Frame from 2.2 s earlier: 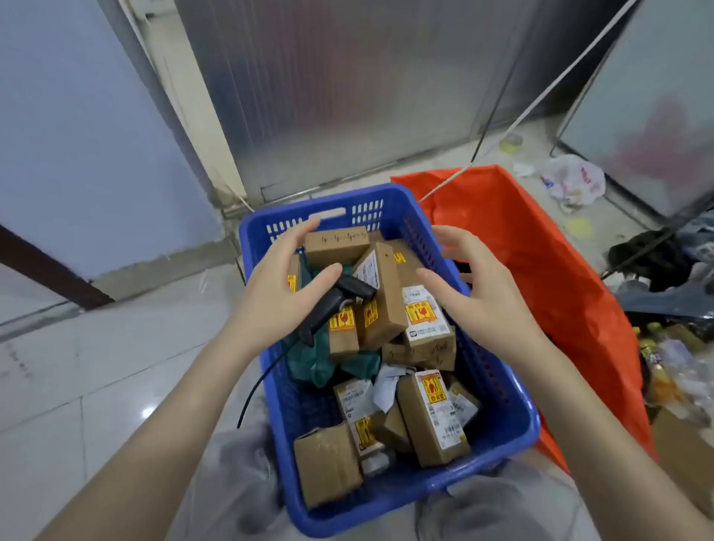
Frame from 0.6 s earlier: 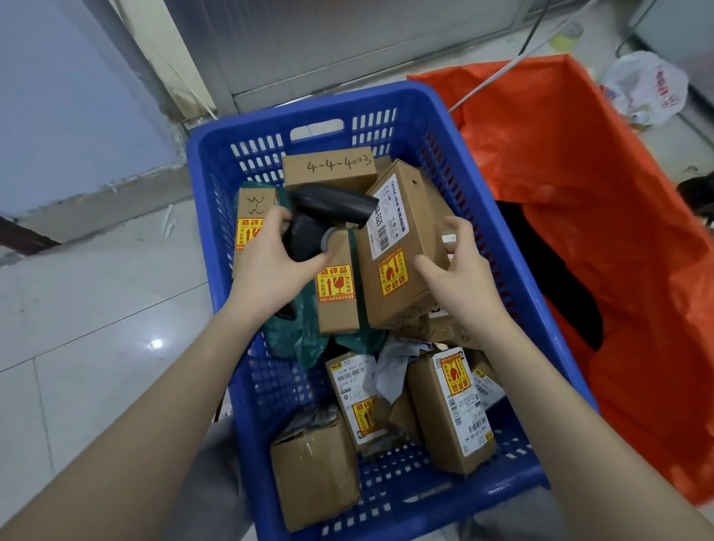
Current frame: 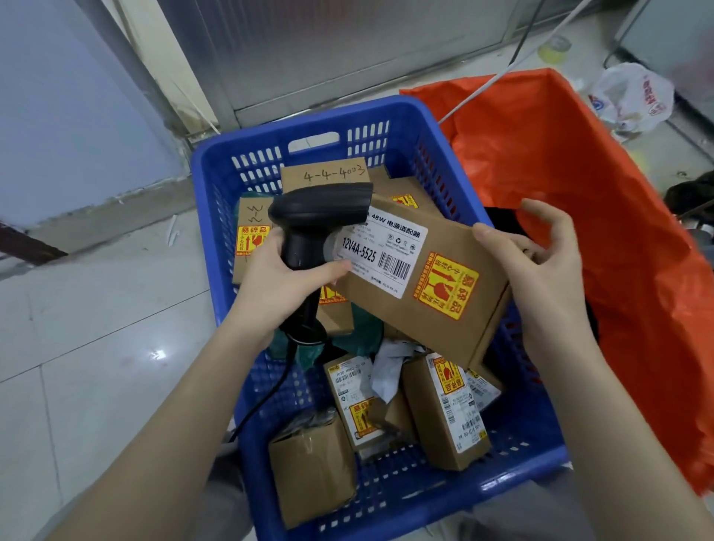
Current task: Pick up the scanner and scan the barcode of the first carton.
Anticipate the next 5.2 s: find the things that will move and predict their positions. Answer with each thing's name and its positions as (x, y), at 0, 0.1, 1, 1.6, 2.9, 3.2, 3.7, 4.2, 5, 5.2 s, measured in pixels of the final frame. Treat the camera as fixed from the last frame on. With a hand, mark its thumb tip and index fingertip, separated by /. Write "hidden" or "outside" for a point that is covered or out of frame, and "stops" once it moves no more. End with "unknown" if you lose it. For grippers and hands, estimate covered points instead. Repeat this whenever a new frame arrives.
black handheld barcode scanner: (309, 232) (310, 229) (332, 229) (326, 222) (333, 233) (334, 233) (334, 233) (331, 230) (349, 230) (341, 226)
flat power adapter carton: (422, 279) (424, 281) (425, 250) (438, 236) (441, 231) (442, 231) (444, 231) (441, 232) (404, 263) (393, 266)
left hand: (352, 262)/(326, 235) (352, 261)/(328, 233) (368, 249)/(346, 223) (355, 241)/(345, 236) (357, 246)/(351, 253) (358, 246)/(350, 254) (358, 250)/(351, 254) (354, 245)/(348, 250) (374, 244)/(370, 244) (369, 236)/(362, 233)
right hand: (478, 222)/(519, 195) (484, 222)/(510, 203) (453, 231)/(461, 216) (469, 222)/(489, 208) (466, 216)/(494, 203) (468, 215)/(495, 202) (469, 216)/(495, 204) (459, 219)/(490, 205) (385, 262)/(424, 218) (372, 265)/(410, 209)

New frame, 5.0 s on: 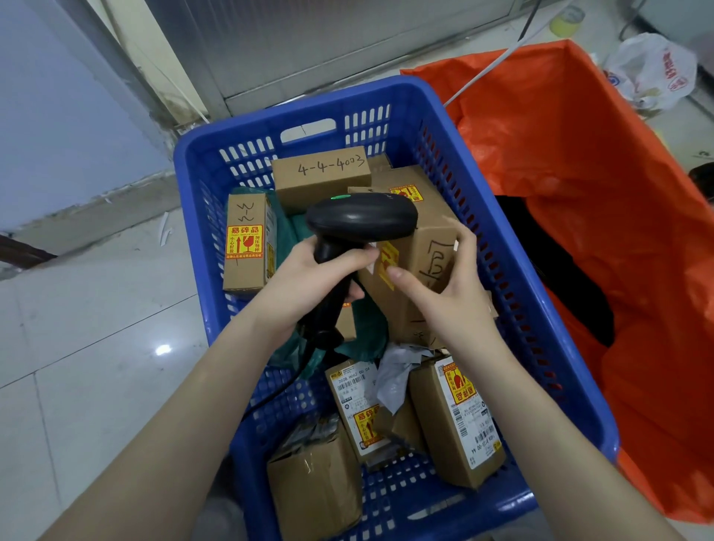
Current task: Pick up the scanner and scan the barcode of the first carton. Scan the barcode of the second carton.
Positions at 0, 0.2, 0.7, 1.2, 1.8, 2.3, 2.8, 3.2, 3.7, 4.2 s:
flat power adapter carton: (411, 271) (399, 275) (387, 266) (380, 269) (371, 275) stops
small carton with white label and fragile sticker: (453, 319) (453, 319) (453, 319) (453, 319) (453, 319) (447, 285) (438, 288) (441, 262) (416, 248) (415, 250)
left hand: (376, 248)/(372, 247) (370, 239)/(362, 235) (362, 238)/(354, 230) (360, 239)/(350, 231) (362, 241)/(352, 231) (373, 253)/(361, 245) (376, 253)/(363, 245) (369, 248)/(361, 238) (369, 237)/(356, 222) (369, 236)/(354, 222)
right hand: (389, 268)/(432, 215) (374, 272)/(416, 207) (373, 304)/(410, 269) (366, 326)/(381, 284) (421, 283)/(431, 254) (437, 303)/(474, 269) (427, 314)/(464, 284) (424, 289)/(478, 251) (390, 301)/(437, 239) (410, 259)/(432, 253)

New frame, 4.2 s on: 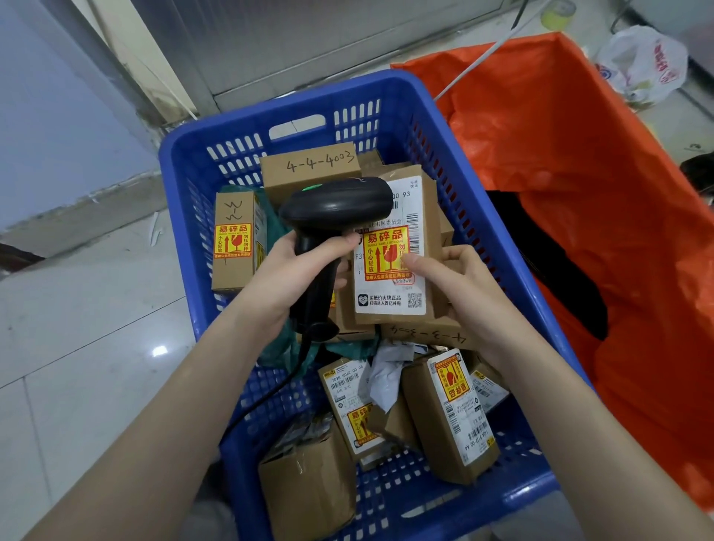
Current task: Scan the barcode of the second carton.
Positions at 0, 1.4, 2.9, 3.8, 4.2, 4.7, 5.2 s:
black handheld barcode scanner: (325, 224) (327, 224) (322, 224) (314, 221) (311, 224) (315, 233) (311, 237)
small carton with white label and fragile sticker: (396, 245) (433, 236) (438, 237) (422, 239) (417, 263) (411, 284) (407, 285)
left hand: (356, 233)/(341, 219) (360, 235)/(355, 244) (356, 235)/(350, 251) (347, 227)/(343, 228) (341, 231)/(334, 229) (349, 241)/(333, 228) (343, 244)/(326, 236)
right hand: (399, 255)/(422, 249) (414, 254)/(459, 223) (418, 251)/(463, 225) (423, 249)/(457, 230) (413, 264)/(446, 248) (407, 287)/(442, 263) (411, 280)/(439, 264)

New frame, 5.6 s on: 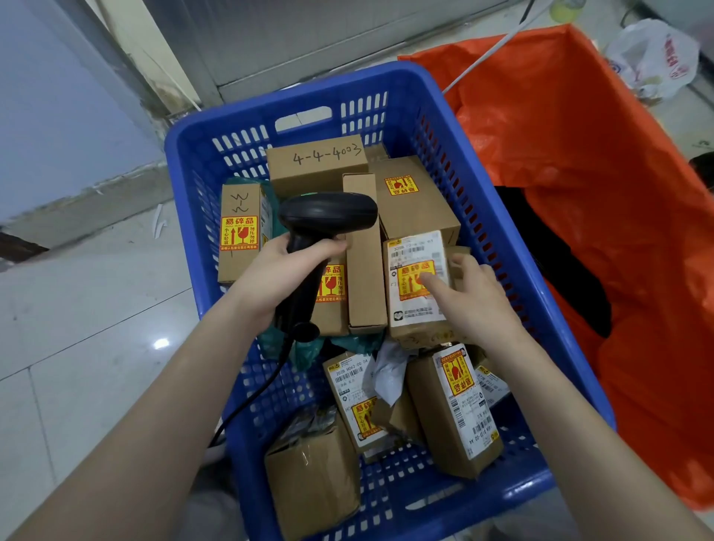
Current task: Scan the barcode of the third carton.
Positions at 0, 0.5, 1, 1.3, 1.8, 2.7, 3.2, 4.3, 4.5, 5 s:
black handheld barcode scanner: (317, 230) (277, 234) (249, 237) (246, 238) (238, 234) (260, 207) (315, 200) (344, 208) stops
small carton with white label and fragile sticker: (419, 283) (404, 273) stops
small carton with white label and two fragile stickers: (332, 288) (332, 288) (332, 288) (312, 270) (315, 273) (356, 217) (412, 224) (455, 220) (454, 219) (448, 222)
left hand: (347, 241)/(333, 237) (312, 240)/(298, 241) (280, 245)/(274, 249) (274, 245)/(272, 251) (267, 240)/(262, 241) (293, 210)/(284, 207) (352, 210)/(344, 199) (374, 218)/(366, 219) (372, 219)/(367, 225) (367, 221)/(362, 232)
right hand: (419, 268)/(445, 256) (372, 244)/(383, 204) (282, 299)/(302, 244) (292, 306)/(317, 248) (296, 319)/(336, 254) (357, 265)/(408, 202) (419, 234)/(440, 214) (426, 235)/(481, 215) (426, 235)/(479, 214) (420, 236)/(474, 214)

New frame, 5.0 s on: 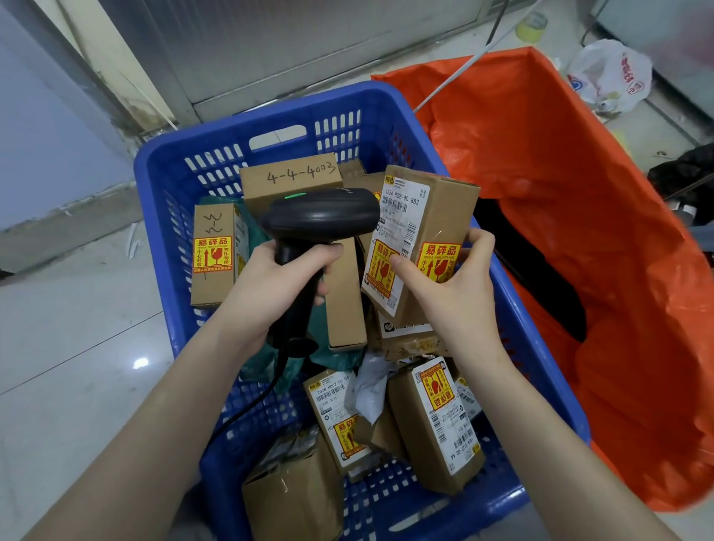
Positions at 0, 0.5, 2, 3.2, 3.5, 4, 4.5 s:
black handheld barcode scanner: (310, 233) (307, 232) (275, 249) (295, 282) (296, 282) (288, 312) (288, 312)
small carton with white label and two fragile stickers: (418, 243) (419, 244) (397, 275) (396, 281) (397, 281) (402, 297) (402, 297)
left hand: (339, 244)/(334, 255) (336, 242)/(327, 249) (293, 259)/(290, 256) (313, 299)/(276, 270) (303, 288)/(271, 253) (269, 224)/(235, 157) unknown
right hand: (392, 257)/(444, 233) (391, 257)/(443, 234) (417, 256)/(416, 254) (401, 270)/(433, 246) (409, 260)/(439, 237) (477, 226)/(507, 170) unknown

